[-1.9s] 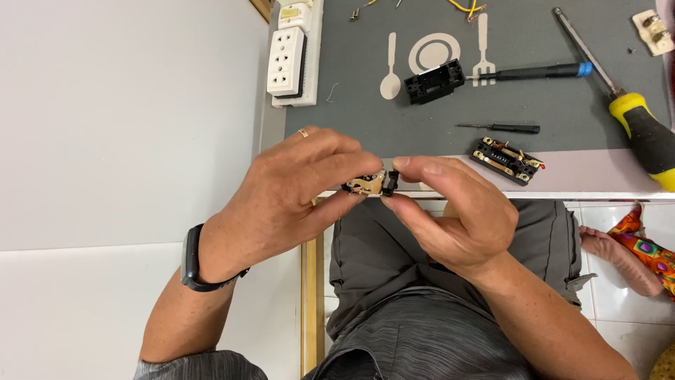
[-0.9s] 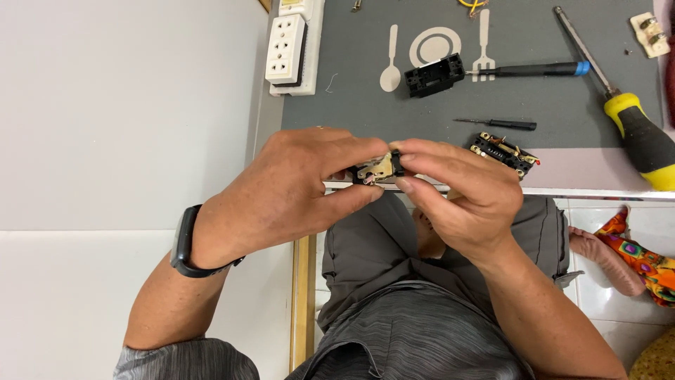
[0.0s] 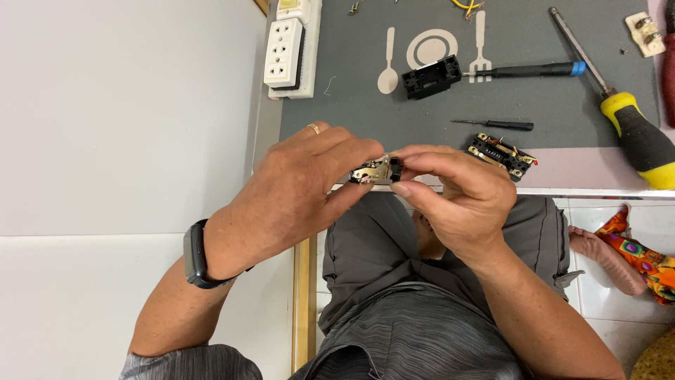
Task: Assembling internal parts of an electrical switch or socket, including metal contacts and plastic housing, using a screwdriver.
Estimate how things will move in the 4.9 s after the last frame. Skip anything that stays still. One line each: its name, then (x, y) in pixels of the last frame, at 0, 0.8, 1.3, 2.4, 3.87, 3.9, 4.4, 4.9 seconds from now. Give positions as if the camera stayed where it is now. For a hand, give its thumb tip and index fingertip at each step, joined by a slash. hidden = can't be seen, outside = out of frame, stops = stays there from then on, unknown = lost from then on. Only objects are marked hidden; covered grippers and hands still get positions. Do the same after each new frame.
brass switch mechanism with black lever: (371, 172) (375, 170) hidden (367, 153) (358, 139) (359, 138) (371, 148) (367, 152)
small black plastic piece: (395, 169) (401, 163) hidden hidden (395, 124) (394, 125) (391, 149) (387, 159)
left hand: (358, 186)/(381, 155) (360, 183)/(386, 157) (366, 179)/(407, 153) (357, 163)/(391, 109) (361, 156)/(342, 109) (362, 156)/(344, 110) (372, 164)/(362, 130) (369, 168)/(368, 136)
right hand: (397, 188)/(410, 164) (407, 186)/(413, 161) (393, 189)/(406, 158) (393, 156)/(382, 158) (403, 137)/(400, 117) (402, 137)/(400, 119) (388, 154)/(399, 147) (375, 175)/(381, 136)

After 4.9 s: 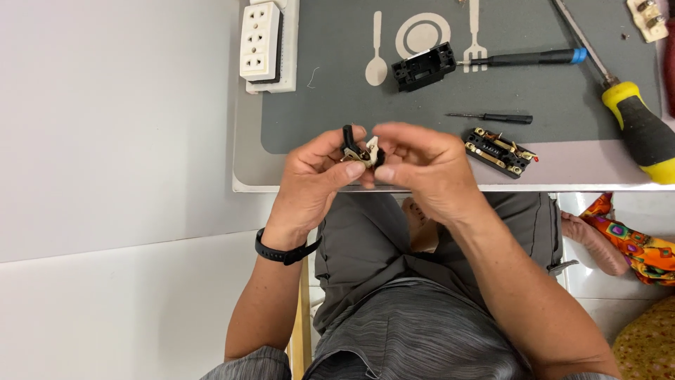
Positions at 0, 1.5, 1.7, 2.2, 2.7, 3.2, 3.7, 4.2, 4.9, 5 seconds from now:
brass switch mechanism with black lever: (359, 149) (368, 154) (368, 163) (366, 169) (363, 167) (367, 155) (367, 141) (370, 141) (368, 135) (365, 132)
small black plastic piece: (380, 157) (385, 151) (386, 162) (382, 172) (378, 174) (393, 153) (392, 137) (392, 139) (386, 140) (386, 137)
left hand: (362, 166)/(359, 131) (380, 172)/(365, 118) (376, 180)/(359, 117) (375, 187)/(360, 117) (371, 187)/(354, 111) (372, 176)/(350, 104) (375, 159)/(359, 118) (376, 154)/(371, 123) (374, 149)/(359, 103) (372, 149)/(359, 104)
right hand: (368, 175)/(373, 132) (385, 168)/(399, 123) (388, 175)/(392, 142) (380, 182)/(385, 166) (375, 184)/(377, 160) (398, 162)/(401, 146) (409, 130)/(384, 137) (407, 127)/(382, 128) (399, 134)/(392, 121) (401, 134)/(392, 119)

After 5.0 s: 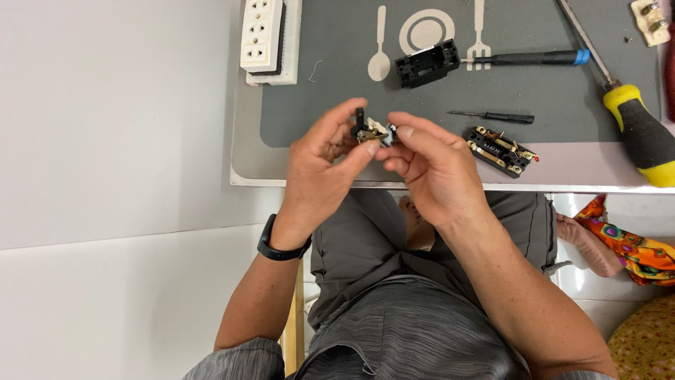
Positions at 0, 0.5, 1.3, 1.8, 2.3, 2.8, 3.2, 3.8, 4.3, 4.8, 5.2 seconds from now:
brass switch mechanism with black lever: (369, 129) (364, 127) (364, 128) (362, 128) (363, 127) (357, 124) stops
small black plastic piece: (390, 135) (381, 135) (382, 135) (381, 134) (391, 129) (382, 129) (383, 129) (379, 132) (378, 129) (375, 126) (395, 129)
left hand: (376, 146)/(365, 100) (366, 142)/(360, 106) (369, 142)/(364, 112) (364, 144)/(362, 115) (365, 143)/(367, 118) (358, 139)/(358, 121) (353, 137)/(350, 116) (356, 139)/(355, 123) (359, 137)/(358, 121) (353, 132)/(352, 118) (347, 132)/(352, 130)
right hand: (406, 132)/(396, 116) (393, 142)/(390, 118) (382, 147)/(391, 122) (370, 148)/(387, 121) (400, 132)/(393, 122) (386, 135)/(388, 120) (386, 135)/(388, 120) (378, 140)/(381, 125) (389, 131)/(385, 109) (402, 146)/(384, 111) (389, 140)/(398, 103)

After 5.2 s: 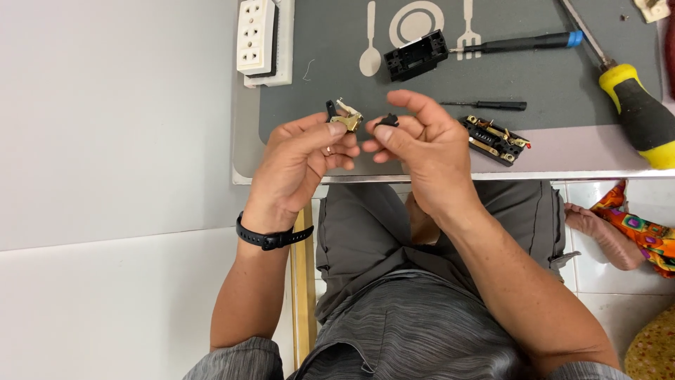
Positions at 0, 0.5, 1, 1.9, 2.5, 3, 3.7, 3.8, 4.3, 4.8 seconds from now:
small black plastic piece: (388, 121) (380, 125) (366, 207) (403, 194) (443, 155) (452, 126) (482, 125) (484, 123) (433, 140) (382, 130)
black switch base with brass contacts: (495, 140) (495, 140) (495, 140) (495, 140) (495, 140) (503, 132) (527, 128) (531, 127) (512, 128) (433, 143)
left hand: (340, 127)/(345, 125) (347, 132)/(349, 128) (347, 115)/(341, 98) (377, 178)/(371, 155) (437, 155)/(445, 139) (451, 147)/(459, 116) (475, 144)/(503, 115) (479, 144)/(505, 115) (429, 167)/(449, 120) (383, 151)/(399, 111)
right hand: (382, 133)/(390, 95) (381, 137)/(388, 108) (367, 213)/(365, 201) (411, 203)/(413, 192) (512, 180)/(568, 144) (511, 163)/(547, 110) (534, 162)/(608, 96) (534, 165)/(618, 86) (539, 174)/(616, 61) (463, 167)/(499, 89)

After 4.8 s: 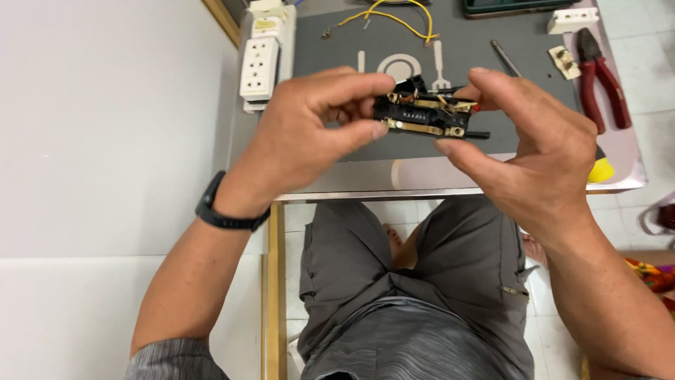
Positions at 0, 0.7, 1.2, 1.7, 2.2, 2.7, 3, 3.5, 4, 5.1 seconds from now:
small black plastic piece: (381, 108) (333, 109) (472, 147) (461, 146) (450, 152) hidden hidden hidden hidden hidden
black switch base with brass contacts: (424, 115) (377, 120) (499, 158) (482, 163) (470, 159) stops
left hand: (380, 127)/(396, 89) (334, 139)/(339, 87) (462, 168)/(494, 139) (452, 163)/(473, 138) (445, 167)/(459, 144) (470, 173)/(479, 156) (463, 171)/(477, 155) (454, 182)/(480, 149) (459, 172)/(471, 160) (453, 164)/(474, 159)
right hand: (444, 145)/(473, 73) (399, 152)/(428, 66) (498, 191)/(568, 133) (486, 188)/(534, 143) (473, 177)/(505, 138) (473, 182)/(508, 143) (471, 179)/(504, 144) (470, 180)/(505, 144) (468, 181)/(502, 143) (469, 184)/(506, 138)

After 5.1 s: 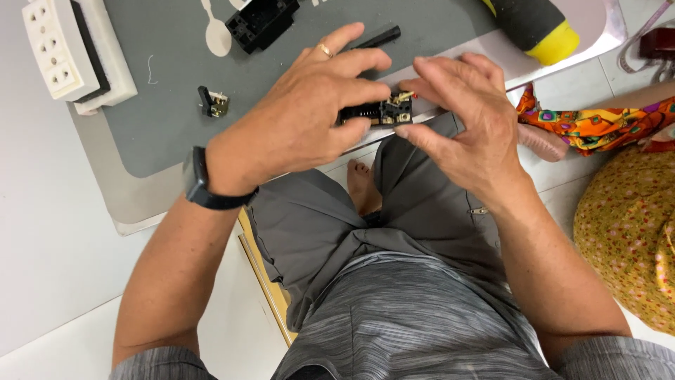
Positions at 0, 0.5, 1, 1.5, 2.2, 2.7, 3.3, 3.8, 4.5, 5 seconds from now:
small black plastic piece: hidden (378, 103) (370, 107) (369, 99) (325, 112) (326, 123) (363, 129) (373, 121) hidden hidden
black switch base with brass contacts: (378, 111) (378, 111) (375, 111) (375, 110) (372, 107) (375, 109) (387, 123) stops
left hand: (359, 122)/(382, 106) (372, 113)/(376, 100) (362, 125)/(374, 105) (357, 114)/(372, 90) (320, 141)/(321, 89) (322, 143)/(329, 109) (361, 143)/(368, 117) (372, 125)/(374, 110) (375, 123)/(371, 107) (373, 128)/(381, 111)
right hand: (395, 134)/(412, 64) (400, 135)/(405, 61) (398, 136)/(403, 63) (399, 139)/(404, 63) (400, 130)/(408, 64) (395, 131)/(410, 66) (402, 141)/(420, 79) (393, 140)/(411, 82) (386, 143)/(408, 78) (387, 139)/(409, 77)

